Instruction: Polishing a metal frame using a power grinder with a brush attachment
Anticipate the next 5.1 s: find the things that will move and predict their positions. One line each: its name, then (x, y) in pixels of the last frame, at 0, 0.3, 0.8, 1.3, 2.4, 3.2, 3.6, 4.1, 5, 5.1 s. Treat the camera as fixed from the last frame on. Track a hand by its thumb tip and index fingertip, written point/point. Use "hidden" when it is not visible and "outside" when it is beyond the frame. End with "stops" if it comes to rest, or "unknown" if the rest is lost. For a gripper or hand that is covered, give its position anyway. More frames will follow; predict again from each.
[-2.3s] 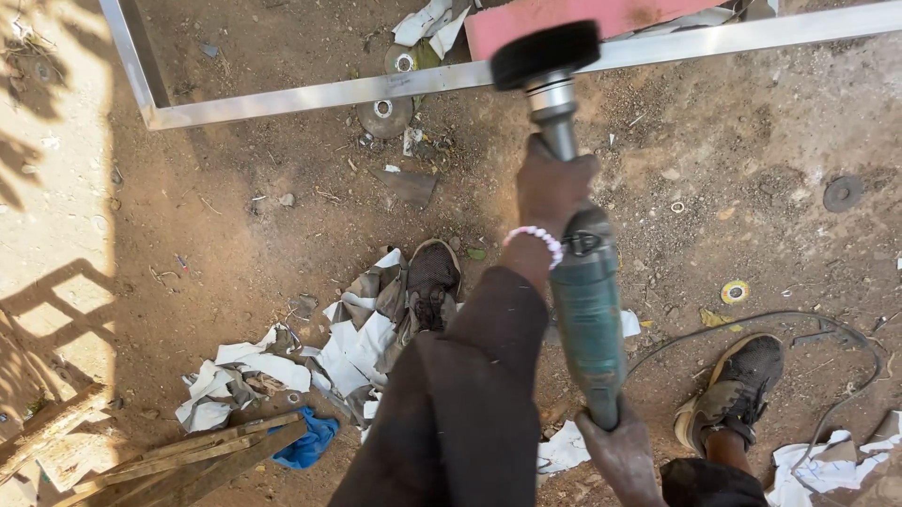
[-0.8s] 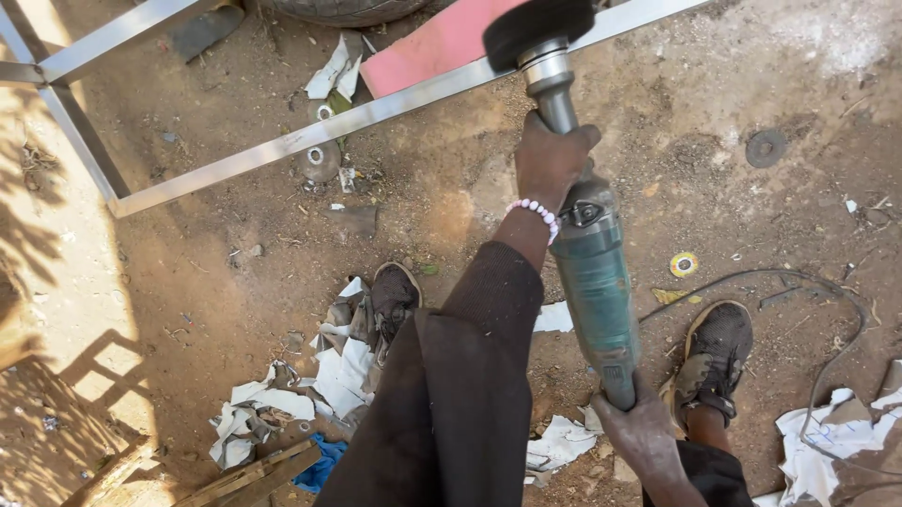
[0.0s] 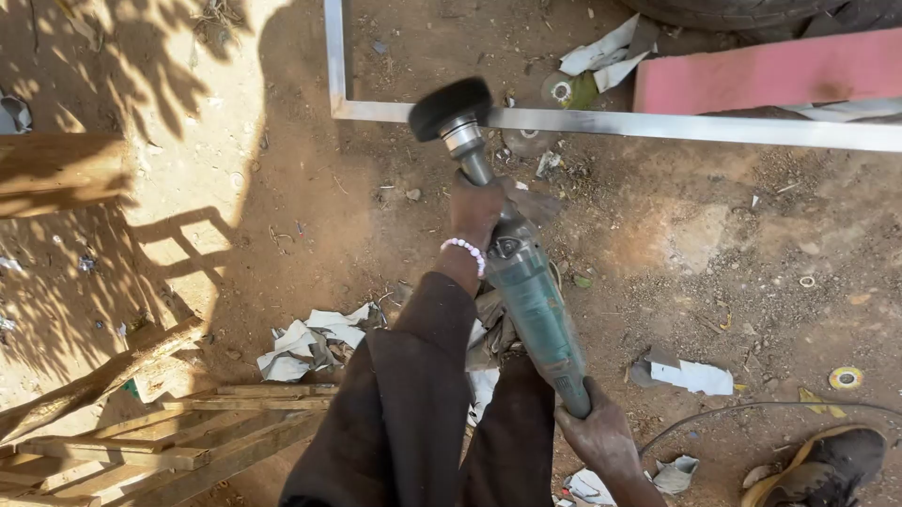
teal power grinder with brush wheel: (510, 251) (439, 224) (487, 250) (577, 271) (458, 260) (402, 245) (382, 233) (417, 249) (466, 262) (511, 269)
left hand: (513, 186)/(492, 175) (434, 165)/(417, 161) (488, 193)/(460, 183) (589, 210)/(555, 192) (461, 210)/(442, 190) (400, 189)/(387, 174) (383, 179)/(370, 164) (412, 192)/(399, 176) (464, 210)/(452, 190) (499, 217)/(488, 197)
right hand: (562, 408)/(569, 390) (507, 383)/(517, 360) (545, 420)/(549, 403) (583, 445)/(587, 426) (463, 408)/(486, 385) (402, 393)/(424, 386) (395, 386)/(410, 371) (412, 387)/(437, 374) (453, 408)/(466, 401) (476, 417)/(486, 412)

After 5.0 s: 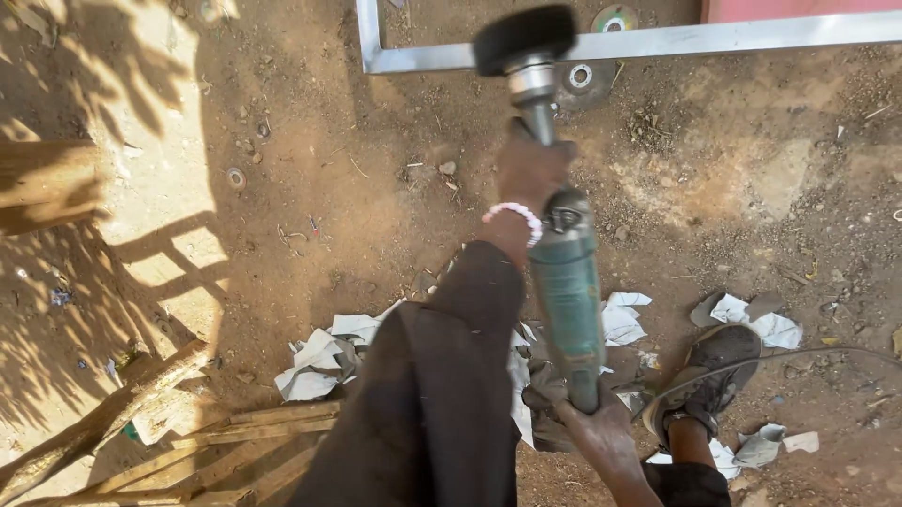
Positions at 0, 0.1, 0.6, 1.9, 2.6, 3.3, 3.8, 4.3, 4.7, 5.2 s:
teal power grinder with brush wheel: (562, 223) (622, 224) (527, 220) (705, 220) (740, 229) (665, 231) (690, 223) (714, 230) (661, 226) (558, 219)
left hand: (569, 153)/(546, 133) (620, 154)/(596, 134) (544, 151)/(512, 133) (760, 138)/(715, 115) (811, 144)/(764, 124) (715, 152)/(674, 125) (756, 146)/(717, 121) (779, 154)/(737, 124) (720, 147)/(675, 122) (589, 144)/(555, 124)
right hand: (557, 402)/(565, 392) (585, 409)/(592, 402) (548, 390)/(550, 371) (667, 411)/(662, 386) (669, 412)/(673, 403) (645, 413)/(646, 390) (652, 417)/(661, 384) (681, 414)/(678, 384) (642, 407)/(641, 379) (579, 404)/(588, 361)

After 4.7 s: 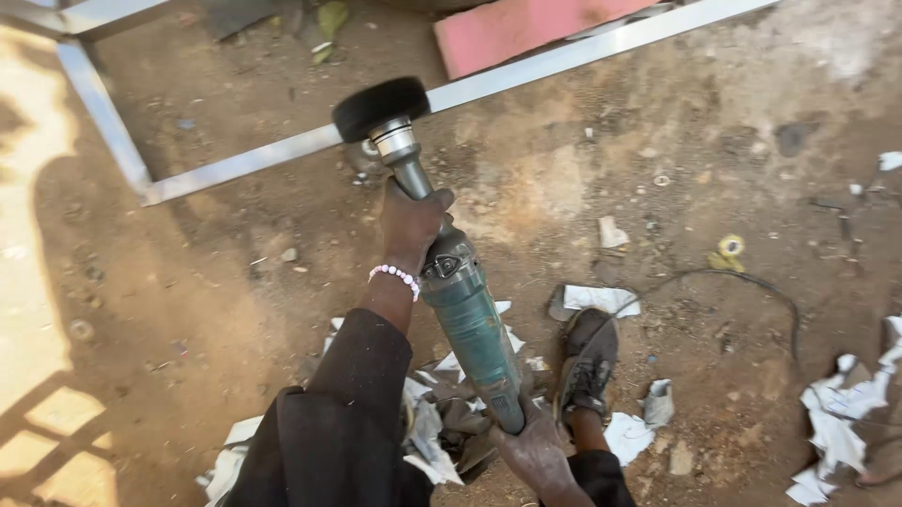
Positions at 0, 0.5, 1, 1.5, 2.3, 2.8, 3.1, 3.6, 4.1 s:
teal power grinder with brush wheel: (448, 265) (363, 286) (488, 251) (418, 275) (268, 302) (284, 295) (359, 308) (315, 392) (317, 385)
left hand: (449, 195)/(418, 181) (353, 220)/(325, 209) (475, 182)/(450, 170) (409, 208)/(381, 194) (245, 245)/(220, 237) (254, 235)/(233, 226) (317, 247)/(302, 236) (310, 336)/(305, 312) (316, 344)/(311, 287)
right hand: (495, 427)/(498, 398) (440, 447)/(449, 399) (510, 427)/(520, 408) (483, 435)/(490, 413) (373, 436)/(385, 408) (368, 441)/(392, 402) (432, 455)/(451, 428) (288, 320)/(296, 308) (320, 312)/(325, 301)

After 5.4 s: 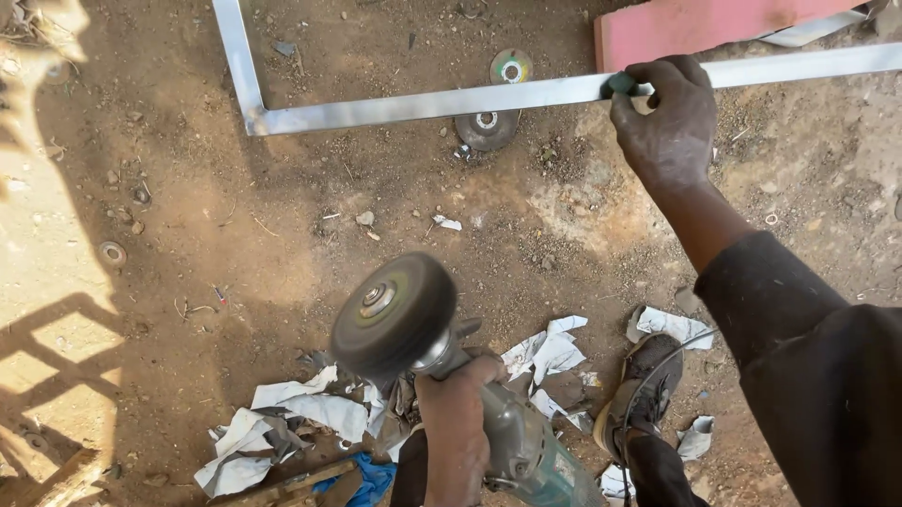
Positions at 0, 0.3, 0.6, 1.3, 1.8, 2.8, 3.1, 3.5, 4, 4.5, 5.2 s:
teal power grinder with brush wheel: (482, 406) (477, 392) (477, 384) (460, 372) (429, 378) (308, 401) (320, 394) (308, 388) (328, 381) (396, 380) (439, 374)
small green polishing compound block: (620, 86) (608, 80) (619, 78) (528, 97) (538, 97) (242, 132) (221, 136) (249, 134) (435, 110) (685, 85) (656, 86)
left hand: (501, 368)/(480, 323) (493, 356)/(472, 315) (495, 346)/(478, 311) (477, 318)/(453, 302) (442, 322)/(418, 310) (319, 351)/(296, 344) (333, 337)/(316, 332) (318, 331)/(298, 330) (341, 328)/(318, 326) (404, 328)/(383, 318) (449, 323)/(427, 311)
right hand: (614, 89)/(631, 78) (606, 80)/(615, 71) (614, 74)/(633, 69) (526, 96)/(531, 96) (518, 93)/(531, 99) (245, 134)/(251, 126) (236, 130)/(237, 120) (275, 116)/(277, 113) (432, 112)/(438, 118) (662, 86)/(676, 82) (651, 99)/(647, 98)

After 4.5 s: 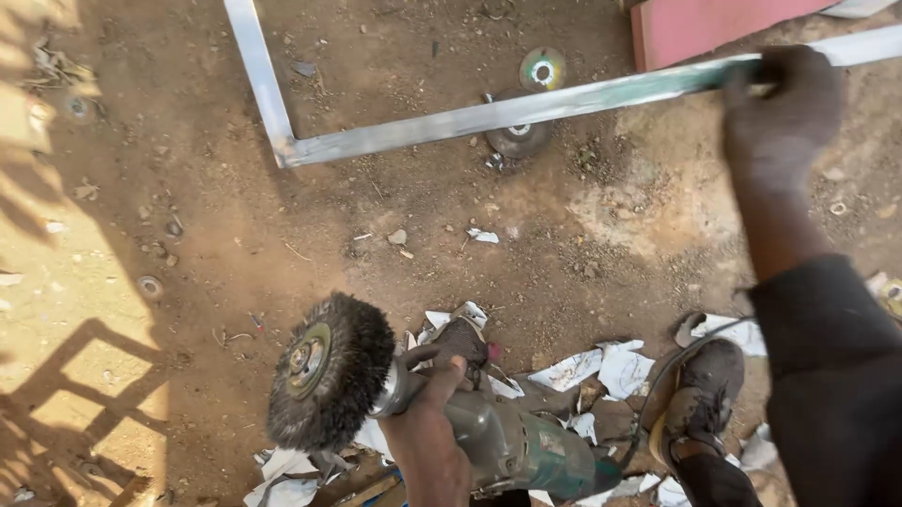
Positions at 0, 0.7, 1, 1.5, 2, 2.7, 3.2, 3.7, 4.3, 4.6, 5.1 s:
teal power grinder with brush wheel: (458, 420) (503, 410) (495, 406) (492, 399) (472, 406) (490, 422) (495, 414) (865, 285) (764, 268) (737, 263) (818, 241)
small green polishing compound block: (755, 72) (720, 75) (660, 84) (697, 80) (694, 77) hidden hidden hidden hidden hidden hidden
left hand: (462, 362)/(437, 352) (509, 353)/(484, 341) (513, 349)/(490, 339) (504, 351)/(483, 341) (484, 351)/(457, 338) (437, 354)/(419, 335) (420, 343)/(405, 350) outside/(878, 166) (809, 182)/(766, 171) (766, 179)/(720, 171) (882, 159)/(820, 148)
right hand: (727, 74)/(744, 69) (713, 90)/(708, 89) (714, 81)/(706, 89) (684, 84)/(688, 84) (660, 83)/(659, 83) (455, 368)/(422, 349) (679, 471)/(678, 418) (856, 500)/(842, 492) (789, 458)/(765, 436) (780, 460)/(755, 431) (790, 446)/(783, 441)

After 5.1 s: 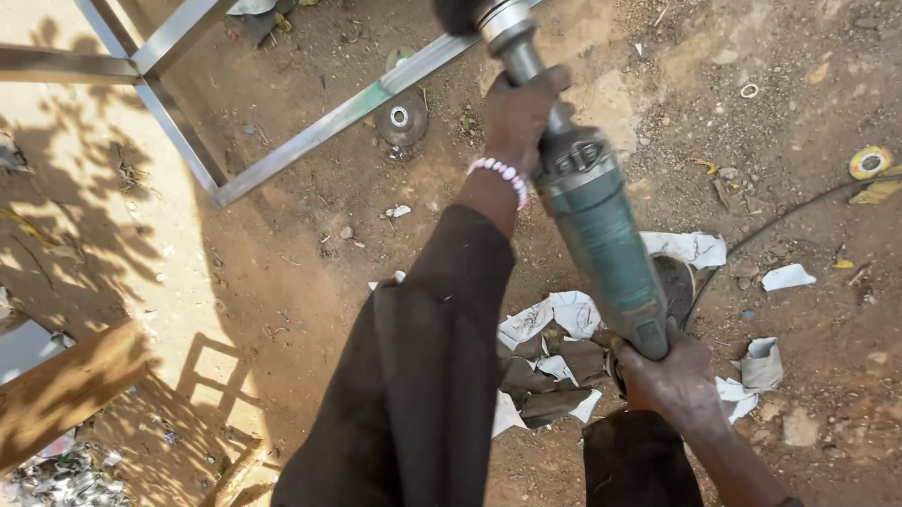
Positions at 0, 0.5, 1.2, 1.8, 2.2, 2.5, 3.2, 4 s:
teal power grinder with brush wheel: (575, 159) (475, 213) (470, 226) (486, 222) (321, 272) (277, 281) (378, 274) (361, 283)
left hand: (567, 77)/(545, 78) (457, 138)/(434, 139) (452, 158)/(434, 162) (446, 155)/(436, 150) (287, 224)/(281, 224) (239, 240)/(234, 242) (321, 221)/(321, 214) (318, 227)/(310, 225)
right hand: (612, 348)/(633, 347) (560, 362)/(575, 345) (570, 368)/(583, 354) (544, 376)/(567, 368) (413, 383)/(430, 364) (375, 380)/(392, 366) (434, 397)/(459, 400) (432, 399)/(456, 391)

